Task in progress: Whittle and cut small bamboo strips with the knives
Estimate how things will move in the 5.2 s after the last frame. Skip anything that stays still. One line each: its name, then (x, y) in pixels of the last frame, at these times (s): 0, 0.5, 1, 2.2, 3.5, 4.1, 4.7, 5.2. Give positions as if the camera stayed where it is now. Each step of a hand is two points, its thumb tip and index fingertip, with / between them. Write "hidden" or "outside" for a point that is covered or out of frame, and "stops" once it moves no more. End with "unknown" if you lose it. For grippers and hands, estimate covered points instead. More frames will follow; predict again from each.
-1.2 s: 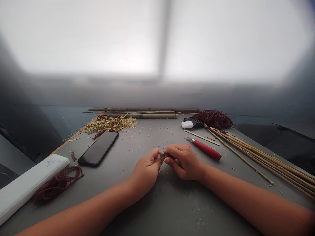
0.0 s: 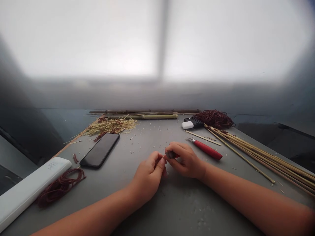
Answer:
bright red utility knife: (171, 155) (173, 155) (166, 154) (172, 145) (166, 155) (168, 159) (168, 159) (172, 149)
small bamboo piece: (164, 157) (164, 157) (161, 153) (168, 163) (161, 155) (163, 157) stops
left hand: (166, 158)/(164, 168) (167, 157)/(165, 160) (163, 151)/(161, 157) (169, 159)/(164, 167) (166, 153)/(161, 160) (167, 159)/(163, 164) (162, 158)/(163, 164) (163, 157)/(163, 165)
right hand: (168, 156)/(169, 159) (170, 155)/(170, 158) (166, 158)/(162, 157) (170, 148)/(172, 152) (165, 160)/(164, 160) (167, 165)/(170, 166) (166, 163)/(170, 165) (170, 150)/(172, 155)

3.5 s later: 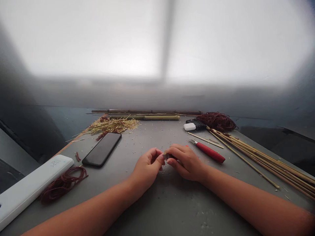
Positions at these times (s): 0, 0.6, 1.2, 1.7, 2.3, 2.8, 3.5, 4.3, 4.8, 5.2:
bright red utility knife: (169, 157) (170, 160) (170, 160) (174, 150) (170, 160) (175, 151) (184, 156) hidden hidden hidden
small bamboo piece: (164, 156) (165, 158) (164, 159) (165, 159) (164, 161) (166, 160) (171, 154) (212, 131) (213, 136) (215, 139)
left hand: (169, 154)/(163, 161) (169, 160)/(165, 165) (165, 159)/(165, 165) (165, 158)/(165, 166) (165, 160)/(167, 164) (167, 158)/(165, 165) (165, 151)/(162, 155) (164, 153)/(161, 151) (164, 151)/(163, 153) (163, 159)/(170, 157)
right hand: (168, 161)/(166, 161) (170, 167)/(173, 168) (169, 164)/(173, 166) (172, 152)/(175, 156) (169, 165)/(173, 167) (174, 154)/(174, 157) (182, 152)/(176, 154) (212, 137)/(210, 138) (215, 142)/(216, 146) (215, 146)/(217, 149)

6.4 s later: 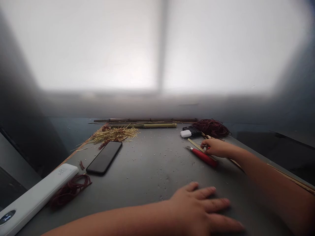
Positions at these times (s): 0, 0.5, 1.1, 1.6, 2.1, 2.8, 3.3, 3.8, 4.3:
dark red craft knife: (202, 156) (202, 156) (201, 154) (200, 153) (198, 144) (207, 124) (206, 124) (204, 126) (197, 143)
flat bamboo strip: (196, 146) (199, 140) (174, 152) (160, 199) (165, 190) stops
left hand: outside/(245, 226) (150, 142)/(153, 142) (169, 146)/(170, 149) (155, 187)/(156, 169) (141, 195)/(147, 168) (290, 227)/(253, 181) (225, 165)/(209, 149) (146, 131)/(145, 128) (140, 128)/(142, 132)
right hand: (208, 152)/(201, 150) (208, 147)/(203, 148) (178, 157)/(180, 160) (201, 161)/(206, 156) (200, 151)/(203, 150) (206, 128)/(209, 130) (204, 128)/(208, 131) (203, 130)/(207, 133) (199, 148)/(205, 149)

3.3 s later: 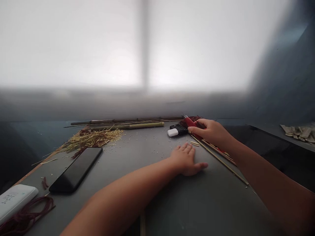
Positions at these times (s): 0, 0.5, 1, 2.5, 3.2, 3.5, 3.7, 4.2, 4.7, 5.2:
dark red craft knife: (190, 123) (189, 124) (183, 142) (183, 143) (161, 145) (159, 149) (160, 147) (166, 154) (164, 171) (168, 170)
flat bamboo strip: (143, 222) (143, 222) (143, 222) (143, 222) (144, 192) (143, 189) (144, 194) (148, 196) stops
left hand: (210, 163)/(194, 147) (131, 133)/(131, 129) (124, 130)/(126, 134) (141, 189)/(147, 190) (146, 211)/(148, 182) (148, 208)/(147, 177) (150, 210)/(149, 177) (148, 183)/(152, 169) (148, 179)/(152, 170) (148, 178)/(152, 170)
right hand: (189, 127)/(193, 130) (188, 129)/(192, 132) (185, 147)/(190, 147) (186, 144)/(187, 145) (159, 146)/(159, 145) (158, 148)/(159, 144) (160, 142)/(161, 142) (156, 145)/(160, 157) (147, 169)/(152, 182) (150, 174)/(155, 186)

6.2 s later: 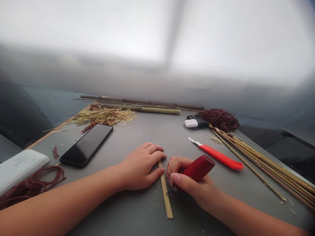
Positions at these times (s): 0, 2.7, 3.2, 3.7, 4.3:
dark red craft knife: (193, 172) (178, 168) hidden hidden hidden
flat bamboo strip: (165, 189) (165, 189) (165, 189) (165, 189) (160, 174)
left hand: (163, 170)/(168, 162) (201, 183)/(189, 184) unknown
right hand: (171, 174)/(175, 182) (213, 106)/(198, 113) (132, 141)/(126, 110) (162, 159)/(168, 173) (166, 232)/(177, 227)

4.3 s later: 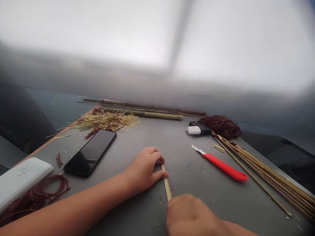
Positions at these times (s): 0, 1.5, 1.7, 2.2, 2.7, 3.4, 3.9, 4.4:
dark red craft knife: hidden (187, 165) (187, 162) (187, 159) (184, 157) (184, 158) (193, 170) (193, 174)
flat bamboo strip: (167, 187) (170, 194) (171, 188) stops
left hand: (166, 174)/(164, 166) (162, 169)/(165, 171) (159, 163)/(163, 167) (158, 154)/(162, 160) (159, 158)/(163, 162) (160, 160)/(164, 164) (161, 171)/(165, 159) (161, 169)/(165, 162)
right hand: outside (182, 151)/(183, 169) (182, 149)/(182, 168) (185, 142)/(185, 159) (186, 139)/(188, 153) (185, 139)/(187, 153) (190, 151)/(193, 171) (188, 155)/(189, 177)

